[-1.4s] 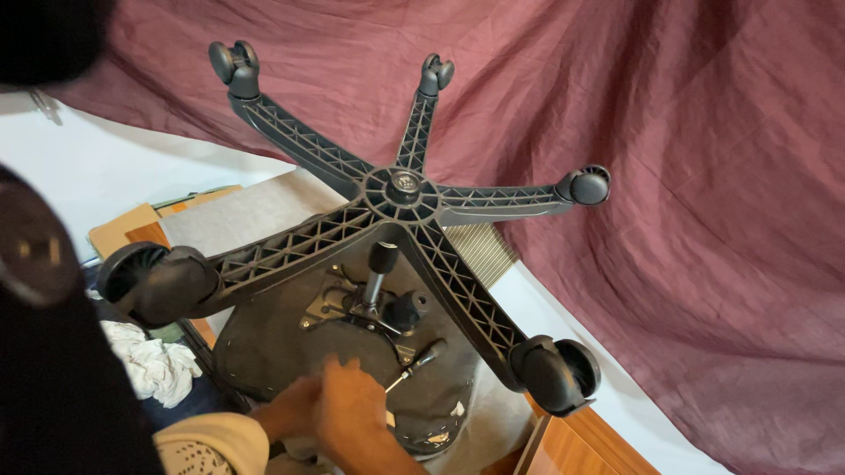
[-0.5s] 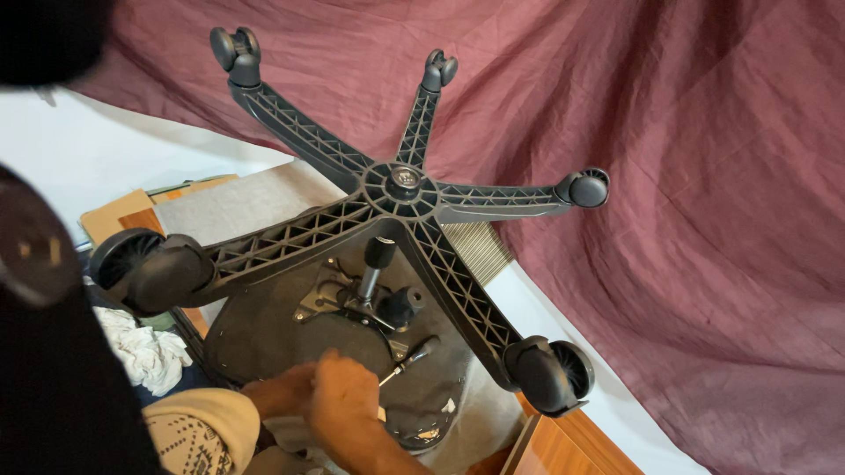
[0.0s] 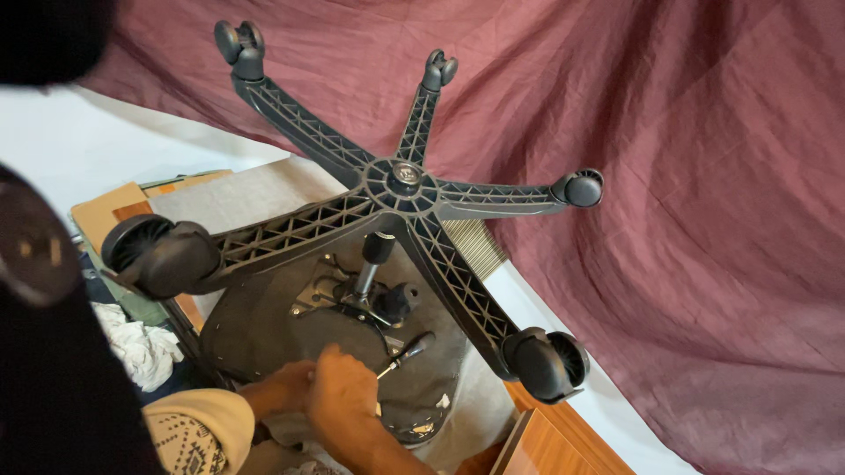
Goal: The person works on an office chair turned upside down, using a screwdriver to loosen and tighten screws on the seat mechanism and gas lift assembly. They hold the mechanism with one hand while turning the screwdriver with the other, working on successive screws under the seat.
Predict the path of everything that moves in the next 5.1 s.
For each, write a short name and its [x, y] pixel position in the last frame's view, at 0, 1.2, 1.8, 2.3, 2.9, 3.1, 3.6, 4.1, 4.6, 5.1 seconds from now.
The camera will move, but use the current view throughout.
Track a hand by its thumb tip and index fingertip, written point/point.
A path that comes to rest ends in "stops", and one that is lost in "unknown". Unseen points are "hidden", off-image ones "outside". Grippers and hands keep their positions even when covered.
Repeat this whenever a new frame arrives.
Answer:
black-handled screwdriver: hidden [317, 354] [332, 346] [329, 351] [336, 355] [337, 354] [320, 352] [329, 351] [321, 354] [328, 348]
left hand: [340, 406]/[354, 390] [324, 367]/[349, 316] [317, 357]/[339, 328] [326, 373]/[340, 309] [337, 378]/[342, 322] [333, 377]/[341, 322] [315, 361]/[324, 312] [332, 365]/[336, 337] [312, 376]/[328, 316] [326, 359]/[321, 342]
right hand: [313, 375]/[332, 367] [323, 342]/[343, 340] [317, 345]/[343, 347] [320, 359]/[329, 349] [324, 364]/[328, 348] [324, 358]/[337, 342] [313, 356]/[315, 340] [320, 352]/[336, 344] [309, 355]/[318, 340] [321, 354]/[331, 339]

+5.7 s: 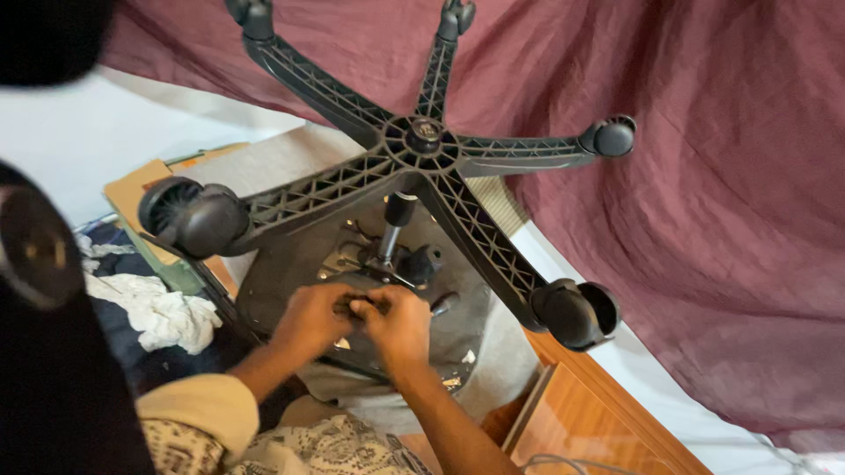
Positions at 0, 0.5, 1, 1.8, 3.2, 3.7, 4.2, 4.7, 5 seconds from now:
black-handled screwdriver: [351, 305] [351, 297] [318, 290] [308, 271] stops
black-handled screwdriver: [442, 305] [442, 305] [442, 305] [418, 298] [365, 295] [369, 297] [366, 297] [359, 302] [351, 310]
left hand: [353, 320]/[356, 297] [353, 313]/[362, 268] [319, 269]/[294, 273] [318, 289]/[318, 293] [347, 310]/[345, 259] [349, 312]/[353, 268] [347, 322]/[355, 271] [352, 316]/[365, 287] [338, 324]/[353, 287]
right hand: [357, 304]/[370, 295] [350, 301]/[345, 290] [396, 336]/[402, 350] [387, 334]/[379, 331] [351, 302]/[357, 285] [352, 304]/[358, 286] [347, 305]/[351, 286] [341, 305]/[358, 294] [339, 307]/[349, 292]

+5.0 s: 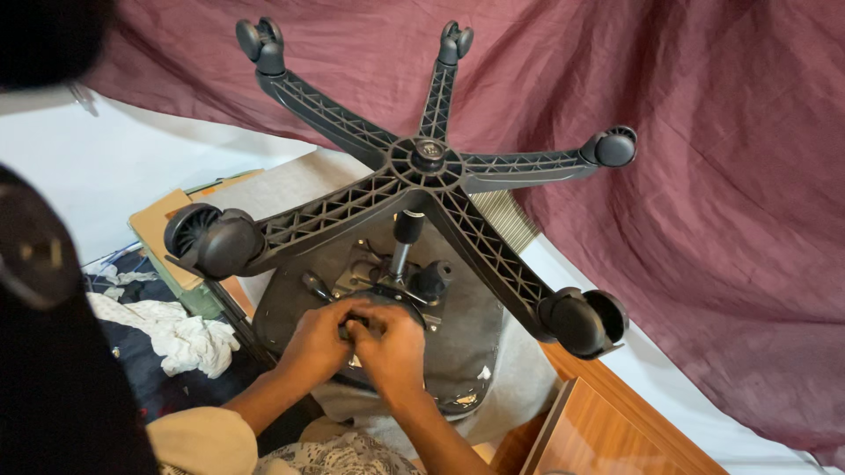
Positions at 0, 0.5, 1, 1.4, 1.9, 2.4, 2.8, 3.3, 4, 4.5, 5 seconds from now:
left hand: [349, 340]/[363, 303] [358, 355]/[371, 297] [363, 354]/[377, 296] [355, 334]/[363, 315] [355, 328]/[369, 313] [359, 328]/[375, 302] [369, 351]/[377, 321] [358, 334]/[351, 321] [369, 343]/[368, 289] [366, 345]/[368, 295] [356, 337]/[365, 302]
right hand: [350, 323]/[359, 308] [349, 333]/[358, 315] [354, 331]/[364, 321] [353, 326]/[362, 312] [355, 327]/[370, 316] [360, 327]/[367, 311] [363, 336]/[368, 302] [350, 323]/[364, 316] [353, 326]/[366, 301] [351, 332]/[361, 314] [345, 333]/[358, 318]

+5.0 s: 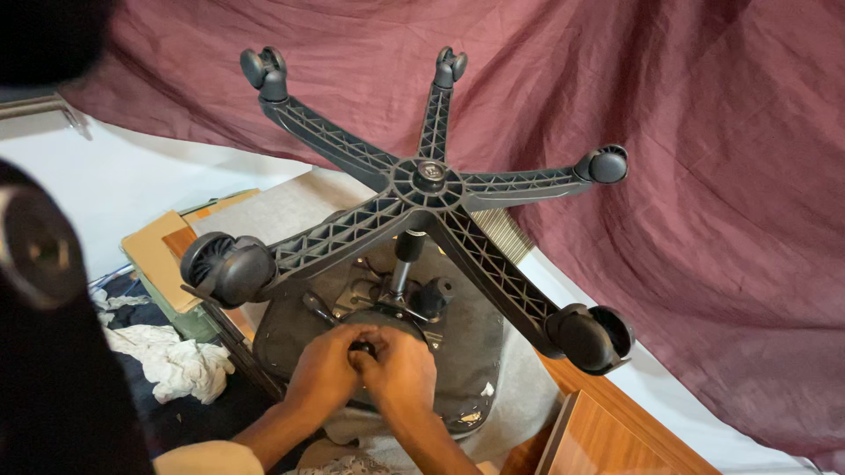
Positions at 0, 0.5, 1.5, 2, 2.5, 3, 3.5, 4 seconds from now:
black-handled screwdriver: [362, 348] [365, 341] [374, 335] [372, 346] [364, 351] stops
left hand: [365, 359]/[372, 323] [368, 357]/[370, 324] [360, 348]/[367, 316] [360, 346]/[372, 327] [358, 368]/[371, 301] [363, 365]/[379, 313] [366, 361]/[359, 341] [363, 364]/[355, 347]
right hand: [354, 355]/[366, 340] [356, 343]/[364, 331] [357, 341]/[371, 339] [357, 345]/[371, 332] [355, 347]/[370, 334] [362, 355]/[384, 327] [358, 352]/[368, 342] [352, 359]/[374, 348]

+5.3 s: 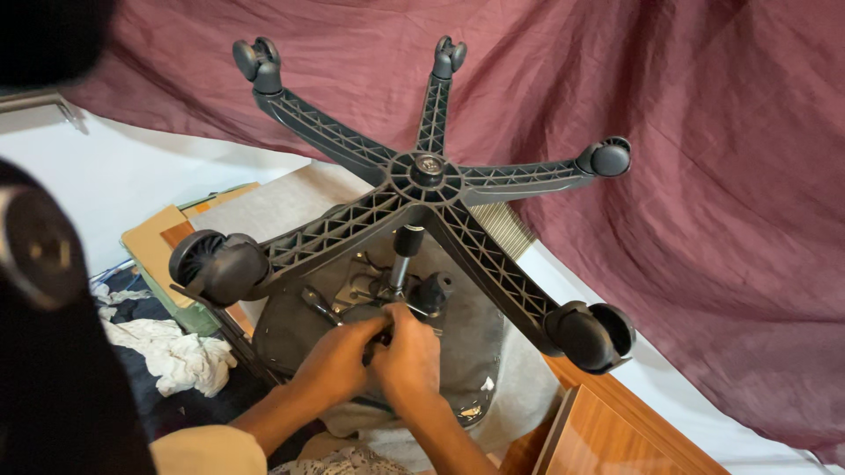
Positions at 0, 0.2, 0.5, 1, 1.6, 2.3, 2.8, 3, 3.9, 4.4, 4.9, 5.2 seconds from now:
left hand: [381, 360]/[392, 329] [373, 359]/[390, 318] [368, 346]/[370, 332] [376, 365]/[379, 336] [360, 366]/[376, 314] [365, 364]/[383, 331] [372, 361]/[389, 328] [363, 355]/[363, 337] [374, 367]/[381, 322] [379, 369]/[375, 330] [380, 356]/[371, 332] [376, 368]/[395, 327]
right hand: [376, 345]/[383, 313] [374, 343]/[386, 307] [374, 341]/[392, 323] [369, 345]/[397, 297] [365, 350]/[401, 289] [369, 352]/[389, 326] [371, 348]/[402, 293] [365, 348]/[386, 329] [375, 344]/[391, 304] [368, 346]/[387, 314] [369, 337]/[391, 315] [373, 346]/[396, 302]

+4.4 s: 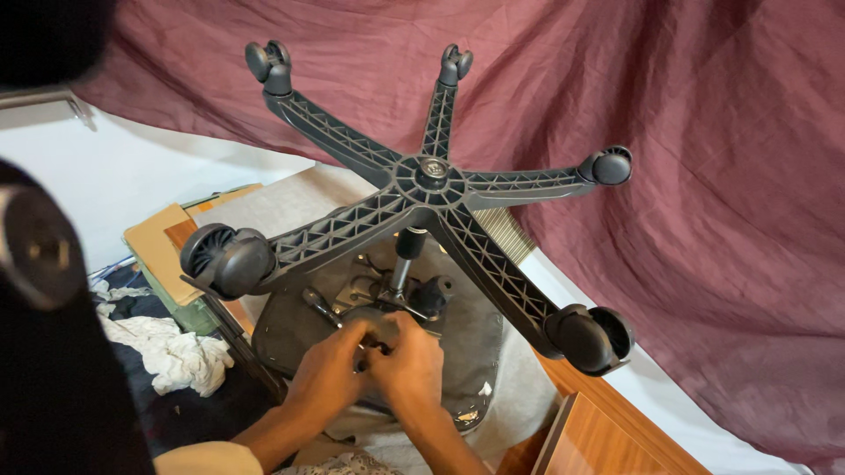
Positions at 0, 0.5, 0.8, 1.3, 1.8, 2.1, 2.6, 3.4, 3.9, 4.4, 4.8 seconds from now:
black-handled screwdriver: [370, 346] [372, 346] [378, 354] [370, 354] [370, 371] [370, 358] [358, 350] [375, 354] [371, 346] [361, 344] [361, 345]
left hand: [380, 376]/[376, 336] [381, 363]/[371, 338] [376, 375]/[396, 334] [378, 375]/[389, 332] [370, 386]/[395, 353] [373, 372]/[379, 346] [370, 361]/[367, 336] [384, 373]/[393, 329] [378, 367]/[375, 334] [365, 354]/[360, 342] [359, 368]/[363, 312]
right hand: [369, 352]/[388, 321] [370, 343]/[392, 322] [373, 353]/[397, 309] [375, 350]/[391, 314] [381, 364]/[394, 335] [373, 359]/[395, 350] [362, 351]/[377, 338] [374, 351]/[391, 316] [366, 350]/[368, 330] [356, 345]/[371, 343] [354, 351]/[364, 332]

